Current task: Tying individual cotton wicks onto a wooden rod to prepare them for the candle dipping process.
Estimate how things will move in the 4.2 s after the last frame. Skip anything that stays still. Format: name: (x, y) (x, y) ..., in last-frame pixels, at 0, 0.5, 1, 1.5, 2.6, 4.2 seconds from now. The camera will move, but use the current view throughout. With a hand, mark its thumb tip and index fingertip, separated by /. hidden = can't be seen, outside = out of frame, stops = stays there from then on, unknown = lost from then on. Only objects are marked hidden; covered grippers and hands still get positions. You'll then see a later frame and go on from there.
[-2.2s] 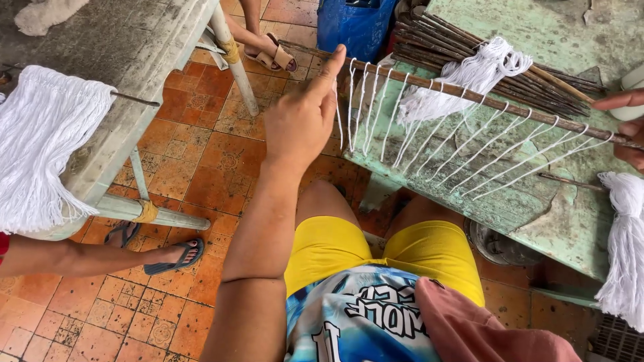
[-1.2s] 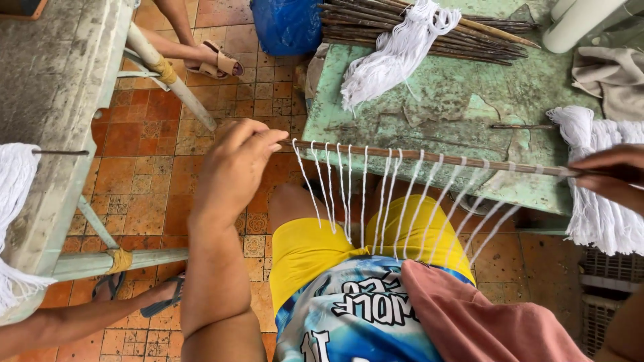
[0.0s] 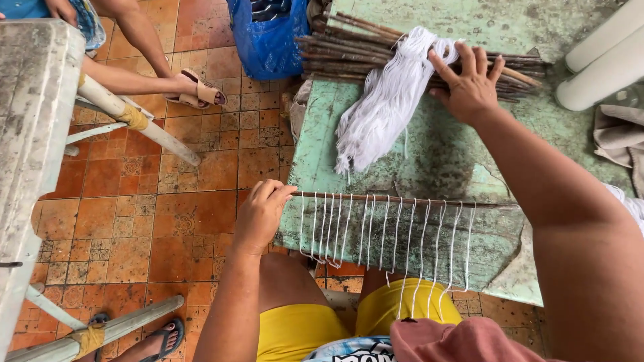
dark wooden rod with evenly spaced wicks: (397, 199) (401, 192) (407, 176) (407, 164) (400, 165) (400, 165)
left hand: (287, 198)/(293, 187) (290, 191)/(296, 180) (304, 168)/(310, 161) (308, 156)/(313, 153) (271, 178)/(270, 160) (265, 284)/(268, 272)
right hand: (431, 87)/(430, 53) (440, 59)/(443, 15) (574, 168)/(567, 154) (538, 203)/(529, 198) (529, 219)/(551, 196) outside

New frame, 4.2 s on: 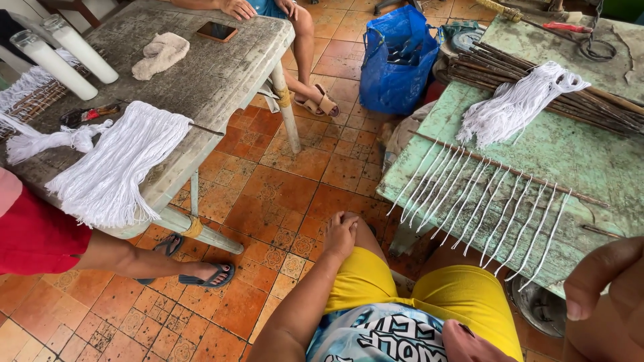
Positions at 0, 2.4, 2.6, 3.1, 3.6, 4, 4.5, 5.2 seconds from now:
left hand: (355, 224)/(358, 218) outside/(78, 328) (141, 312)/(125, 312) (386, 204)/(379, 185) (367, 206)/(377, 172) (362, 192)/(365, 140) (382, 216)/(385, 181) (370, 214)/(361, 209)
right hand: (587, 316)/(626, 337) (579, 199)/(574, 182) (581, 195)/(576, 179) (461, 193)/(466, 163) (403, 185)/(390, 91) (431, 220)/(417, 154) (483, 255)/(494, 202) (531, 168)/(537, 138)

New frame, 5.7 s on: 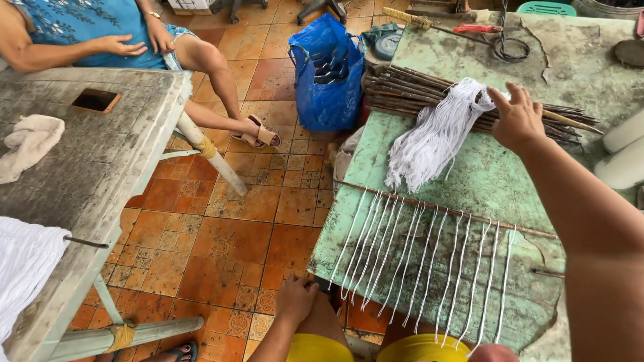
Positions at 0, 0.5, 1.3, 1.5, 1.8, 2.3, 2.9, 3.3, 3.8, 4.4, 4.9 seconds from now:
light pointed wooden rod with a bunch of wicks: (513, 104) (509, 105) (505, 109) (501, 103) (489, 102) (498, 73) (373, 137) (267, 342) (116, 316) (194, 360) outside
left hand: (316, 282)/(310, 280) (317, 281)/(311, 279) (316, 283)/(312, 285) (317, 282)/(313, 284) (318, 281)/(315, 282) (317, 281)/(312, 280) (252, 282)/(254, 264) outside (245, 357)/(259, 343) outside/(167, 306) outside
right hand: (503, 125)/(489, 88) (482, 109)/(481, 106) (500, 99)/(496, 96) (486, 102)/(496, 94) (492, 107)/(490, 96) (505, 80)/(508, 57) (425, 161)/(399, 135) (295, 319)/(263, 340) outside/(264, 348) outside/(318, 357) outside

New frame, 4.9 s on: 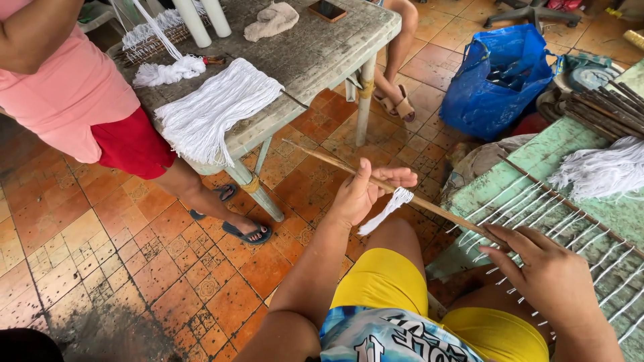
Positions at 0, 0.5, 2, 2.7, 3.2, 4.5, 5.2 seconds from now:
light pointed wooden rod with a bunch of wicks: (397, 192) (419, 186) (440, 130) (440, 123) (444, 129) (465, 133) (444, 136)
left hand: (365, 160)/(409, 174) (424, 199)/(442, 178) (486, 233)/(478, 236) (478, 227)/(479, 228) (479, 235)/(480, 233) (484, 226)/(484, 226) (460, 188)/(463, 185)
right hand: (486, 253)/(489, 226) (510, 238)/(508, 220) (494, 222)/(493, 229) (492, 223)/(494, 233) (493, 226)/(499, 241) (496, 226)/(513, 242) (500, 229)/(524, 250)

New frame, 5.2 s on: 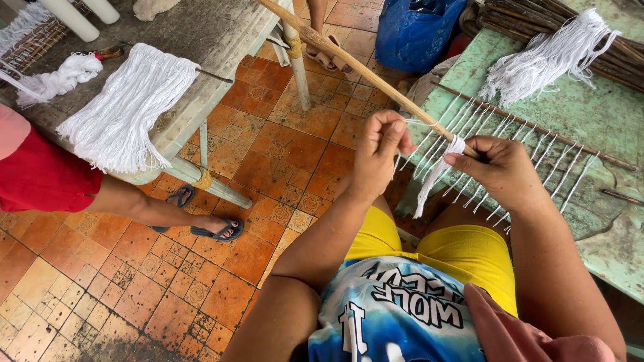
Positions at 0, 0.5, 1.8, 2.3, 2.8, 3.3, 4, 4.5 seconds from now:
light pointed wooden rod with a bunch of wicks: (374, 78) (369, 98) (369, 100) (370, 99) (380, 104) (391, 93) (401, 69) (400, 43)
left hand: (402, 128)/(404, 125) (355, 105)/(355, 101) (284, 68)/(285, 65) (287, 73)/(286, 64) (306, 101)/(306, 87) (323, 120)/(325, 104) (388, 182)/(388, 179) (473, 132)/(476, 125)
right hand: (448, 159)/(473, 172) (452, 167)/(480, 182) (452, 171)/(478, 183) (451, 170)/(484, 181) (466, 153)/(500, 161) (482, 144)/(520, 153) (491, 133)/(503, 144) (488, 122)/(518, 136)

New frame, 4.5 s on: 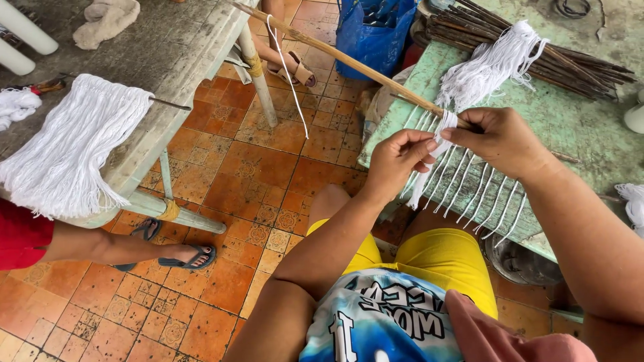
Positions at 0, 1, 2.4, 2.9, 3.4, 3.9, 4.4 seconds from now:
light pointed wooden rod with a bunch of wicks: (354, 64) (359, 81) (371, 80) (359, 54) (367, 46) (365, 46) (349, 64)
left hand: (433, 146)/(435, 138) (364, 105)/(363, 100) (318, 178)/(321, 174) (428, 135)/(428, 110) (432, 128)/(435, 121) (441, 129)/(439, 125) (395, 99)/(397, 101)
right hand: (445, 134)/(473, 146) (449, 142)/(483, 146) (468, 135)/(491, 139) (452, 121)/(473, 127) (448, 118)/(485, 122) (444, 116)/(478, 124) (440, 130)/(469, 135)

